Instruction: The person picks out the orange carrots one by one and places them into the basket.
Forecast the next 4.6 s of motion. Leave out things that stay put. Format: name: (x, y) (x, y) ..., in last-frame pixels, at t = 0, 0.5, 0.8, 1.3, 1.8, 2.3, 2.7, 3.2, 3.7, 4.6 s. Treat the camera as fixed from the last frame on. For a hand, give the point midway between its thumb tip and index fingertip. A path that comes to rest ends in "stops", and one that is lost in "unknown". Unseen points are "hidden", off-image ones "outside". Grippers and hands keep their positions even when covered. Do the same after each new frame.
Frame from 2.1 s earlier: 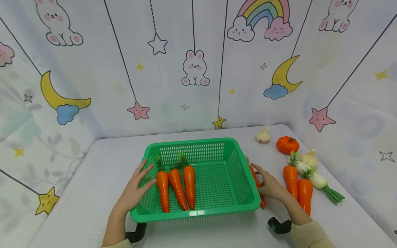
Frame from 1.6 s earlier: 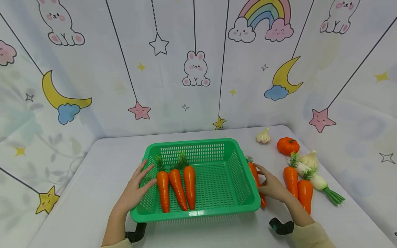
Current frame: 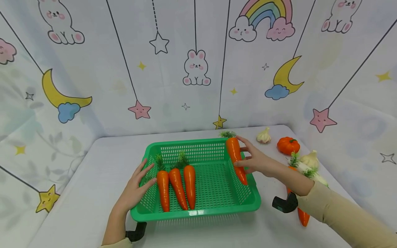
orange carrot with green top: (237, 158) (217, 160) (209, 164) (202, 174) (201, 180) (201, 183) stops
right hand: (238, 149) (216, 153) (208, 157) (199, 169) (198, 174) (199, 173) (201, 167) (208, 159) (227, 156) (277, 158)

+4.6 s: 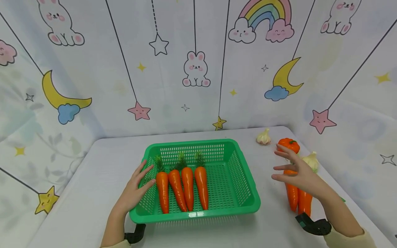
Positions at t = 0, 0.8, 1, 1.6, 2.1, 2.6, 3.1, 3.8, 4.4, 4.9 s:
orange carrot with green top: (305, 202) (305, 202) (305, 202) (305, 202) (307, 202) (306, 202) (301, 194) (289, 182) (262, 172) (245, 170)
right hand: (277, 160) (296, 166) (301, 169) (308, 183) (305, 191) (305, 192) (305, 183) (293, 171) (265, 163) (247, 160)

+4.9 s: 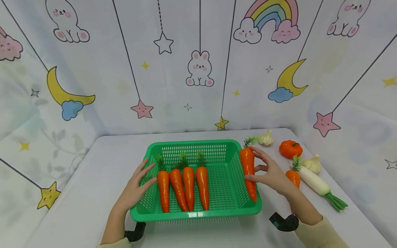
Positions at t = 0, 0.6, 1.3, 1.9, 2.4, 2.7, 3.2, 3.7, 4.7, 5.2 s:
orange carrot with green top: (249, 172) (231, 165) (215, 173) (212, 178) (213, 184) stops
right hand: (249, 161) (230, 155) (212, 166) (208, 173) (209, 174) (208, 171) (212, 167) (231, 162) (282, 166) (292, 171)

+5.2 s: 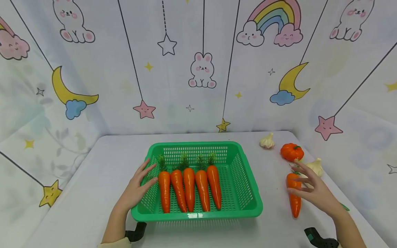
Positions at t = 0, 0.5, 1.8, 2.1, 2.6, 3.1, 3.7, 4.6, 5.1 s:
orange carrot with green top: (295, 193) (295, 193) (291, 192) (291, 192) (292, 189) (285, 182) (266, 173) (240, 175) (230, 178)
right hand: (294, 174) (296, 182) (288, 182) (289, 183) (291, 180) (285, 172) (266, 162) (238, 164) (226, 169)

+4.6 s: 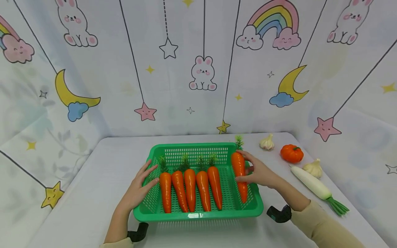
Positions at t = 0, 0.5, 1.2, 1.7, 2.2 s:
orange carrot with green top: (240, 175) (231, 179) (225, 184) stops
right hand: (238, 165) (227, 170) (221, 176) stops

